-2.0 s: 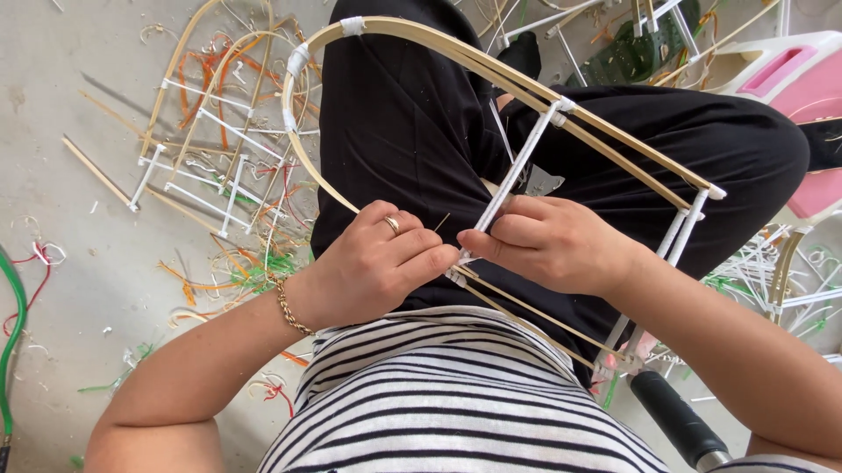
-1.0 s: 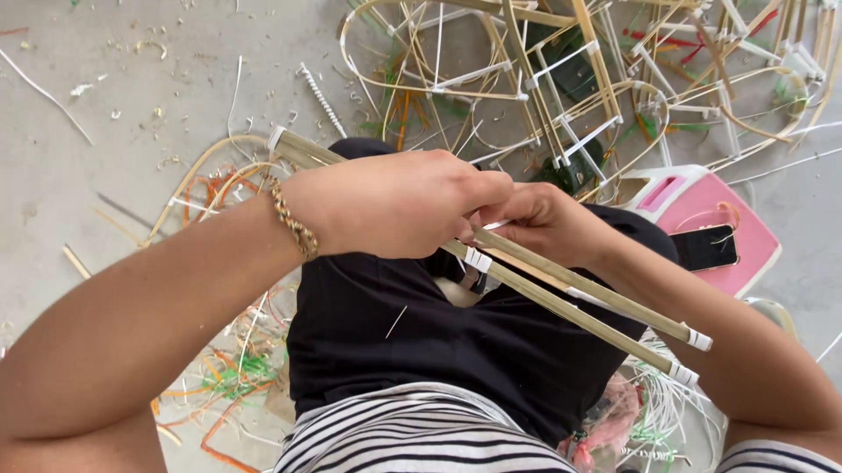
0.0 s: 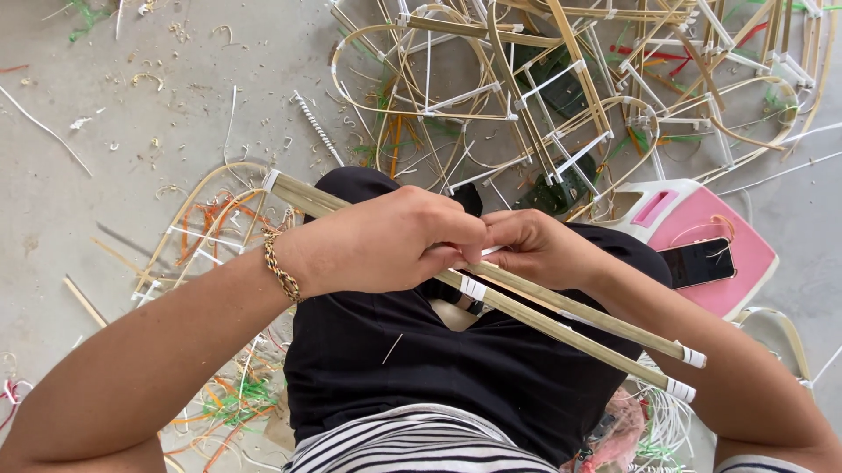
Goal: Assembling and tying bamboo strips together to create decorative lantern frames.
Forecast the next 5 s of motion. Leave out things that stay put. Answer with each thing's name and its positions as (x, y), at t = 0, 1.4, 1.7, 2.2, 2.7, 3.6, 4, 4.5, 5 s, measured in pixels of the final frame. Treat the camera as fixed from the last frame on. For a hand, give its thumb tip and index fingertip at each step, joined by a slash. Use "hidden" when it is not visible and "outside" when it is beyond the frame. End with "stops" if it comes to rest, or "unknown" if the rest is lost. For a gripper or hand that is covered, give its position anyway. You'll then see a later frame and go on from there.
arched bamboo lantern frame with white crossbars: (474, 269) (460, 286) (456, 281) (443, 269) (441, 261) (458, 271) (458, 286) (461, 275) (455, 264)
thin white tying strip: (489, 250) (433, 288) (425, 279) (458, 267) (460, 187) (451, 257) (447, 285) (490, 257) hidden
left hand: (462, 265)/(471, 259) (446, 254)/(468, 248) (451, 246)/(472, 238) (450, 242)/(465, 235) (445, 256)/(457, 241) (454, 253)/(465, 249) (451, 245)/(473, 237) (468, 244)/(480, 235) (476, 241)/(469, 223)
right hand: (478, 263)/(463, 261) (496, 290)/(471, 276) (489, 285)/(465, 273) (475, 275)/(475, 259) (451, 241)/(468, 237) (485, 215)/(483, 200) (469, 299)/(443, 276) (512, 254)/(527, 255) (565, 208)/(569, 212)

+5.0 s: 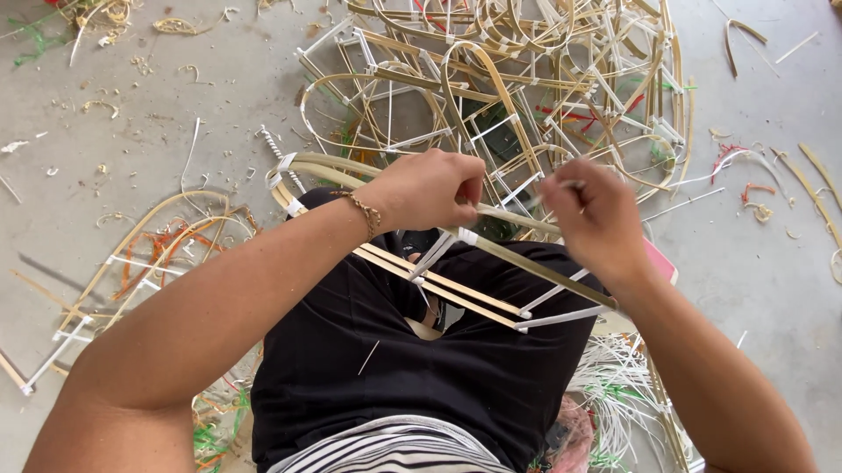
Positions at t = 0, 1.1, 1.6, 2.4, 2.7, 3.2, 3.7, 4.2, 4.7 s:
arched bamboo lantern frame with white crossbars: (454, 244) (466, 271) (471, 266) (472, 247) (471, 245) (462, 251) (463, 256) (469, 249) (457, 264)
thin white tying strip: hidden hidden (491, 214) (484, 250) (481, 262) (470, 223) (480, 183) (486, 227) (480, 239)
left hand: (474, 223)/(468, 209) (469, 264)/(467, 249) (466, 256)/(481, 245) (493, 228)/(478, 218) (487, 235)/(475, 219) (471, 227)/(466, 217) (467, 240)/(463, 219) (475, 226)/(485, 213) (462, 263)/(457, 246)
right hand: (545, 195)/(547, 200) (477, 264)/(475, 280) (502, 193)/(503, 193) (508, 250)/(500, 250) (512, 261)/(513, 244) (499, 283)/(532, 289) (484, 191)/(490, 199) (494, 262)/(493, 252) (502, 234)/(511, 242)

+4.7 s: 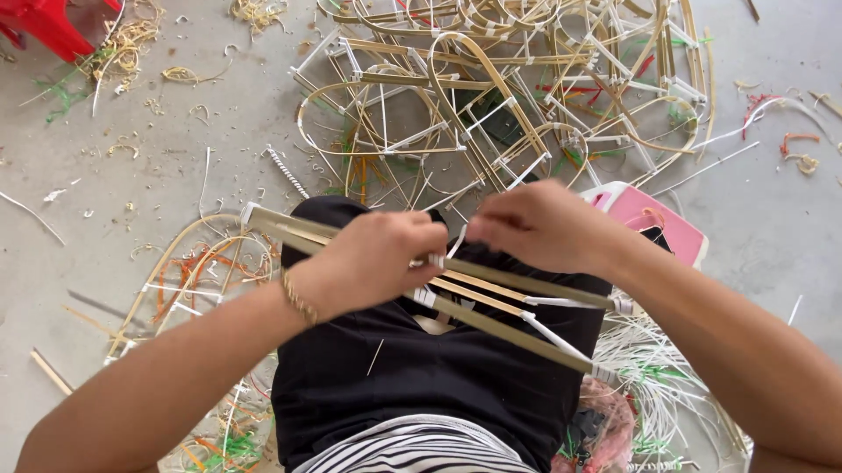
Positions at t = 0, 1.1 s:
thin white tying strip: (455, 244) (444, 272)
left hand: (439, 272)/(432, 255) (430, 286)/(437, 272)
right hand: (477, 236)/(490, 241) (462, 267)/(456, 264)

